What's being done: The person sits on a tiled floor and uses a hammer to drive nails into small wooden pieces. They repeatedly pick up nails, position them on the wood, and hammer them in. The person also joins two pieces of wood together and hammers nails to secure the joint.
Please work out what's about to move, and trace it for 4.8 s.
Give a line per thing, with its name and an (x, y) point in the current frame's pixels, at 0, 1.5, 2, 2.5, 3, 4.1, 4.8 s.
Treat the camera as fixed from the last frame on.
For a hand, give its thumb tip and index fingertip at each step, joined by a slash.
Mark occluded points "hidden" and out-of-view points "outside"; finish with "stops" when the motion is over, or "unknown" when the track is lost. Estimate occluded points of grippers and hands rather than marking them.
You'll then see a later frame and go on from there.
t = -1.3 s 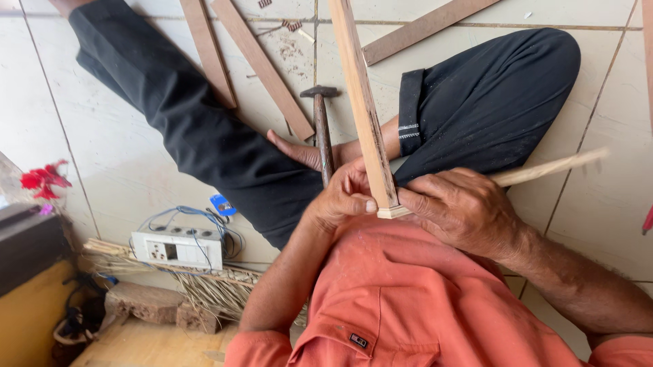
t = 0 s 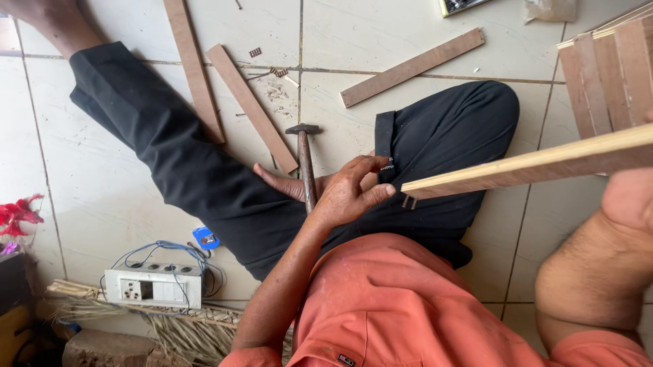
joined wooden strip frame: (531, 165) (534, 145) (557, 149) (590, 100) (511, 101) (458, 91) (462, 77)
short plywood strip: (252, 108) (251, 103) (234, 85) (325, 163) (381, 174) (304, 160) (314, 148)
left hand: (393, 192)/(384, 161) (283, 143)/(262, 130) (250, 125)/(227, 108) (272, 169)/(298, 155) (369, 169)/(357, 132) (336, 151)/(318, 124) (372, 146)/(338, 98)
right hand: (645, 147)/(629, 130) (455, 164)/(449, 132) (476, 166)/(470, 134) (486, 125)/(478, 88) (425, 123)/(421, 90) (380, 124)/(375, 92) (403, 110)/(394, 81)

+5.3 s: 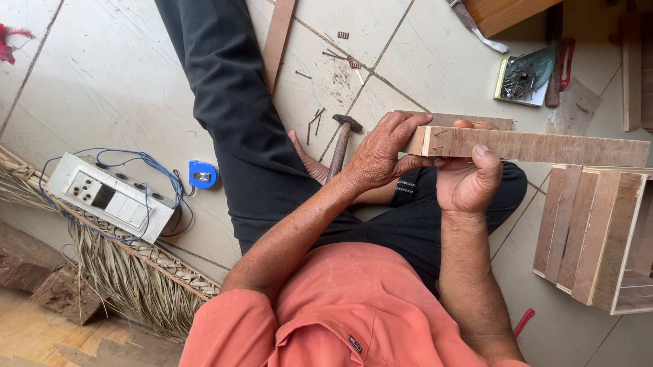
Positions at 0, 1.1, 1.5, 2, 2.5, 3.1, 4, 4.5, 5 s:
hammer with wooden handle: (341, 146) (341, 146) (341, 146) (341, 146) (341, 146) (341, 146) (341, 146) (341, 146) (332, 164)
short plywood strip: (416, 141) (412, 150) (410, 145) (415, 144) (413, 144) (414, 145) (419, 151) (419, 152) (400, 146)
left hand: (429, 167)/(428, 115) (429, 175)/(434, 125) (429, 167)/(429, 116) (421, 167)/(427, 124) (423, 166)/(429, 124) (421, 167)/(426, 125) (424, 143)/(438, 144) (424, 145)/(436, 147) (347, 165)/(342, 129)
right hand: (481, 151)/(480, 124) (440, 190)/(447, 182) (409, 170)/(433, 117) (420, 168)/(445, 130) (422, 172)/(445, 132) (420, 172)/(444, 133) (415, 174)/(433, 130) (414, 175)/(432, 132) (401, 173)/(420, 132)

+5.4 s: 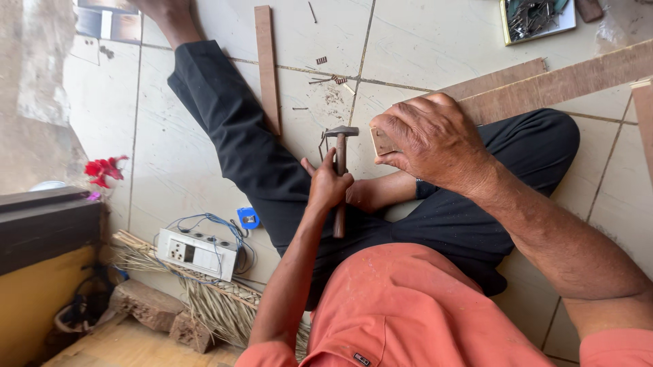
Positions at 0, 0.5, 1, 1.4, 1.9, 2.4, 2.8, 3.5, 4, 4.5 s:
hammer with wooden handle: (340, 176) (319, 186) (337, 198) (265, 217) (167, 340) (293, 204) (294, 204) (204, 307) (335, 196) (313, 202)
left hand: (348, 175)/(330, 143) (325, 238)/(323, 205) (336, 261)/(331, 223) (310, 301)/(308, 240) (290, 316)/(298, 251) (314, 260)/(315, 228) (313, 259)/(315, 232) (277, 272)/(303, 269) (325, 245)/(319, 219) (315, 257)/(315, 227)

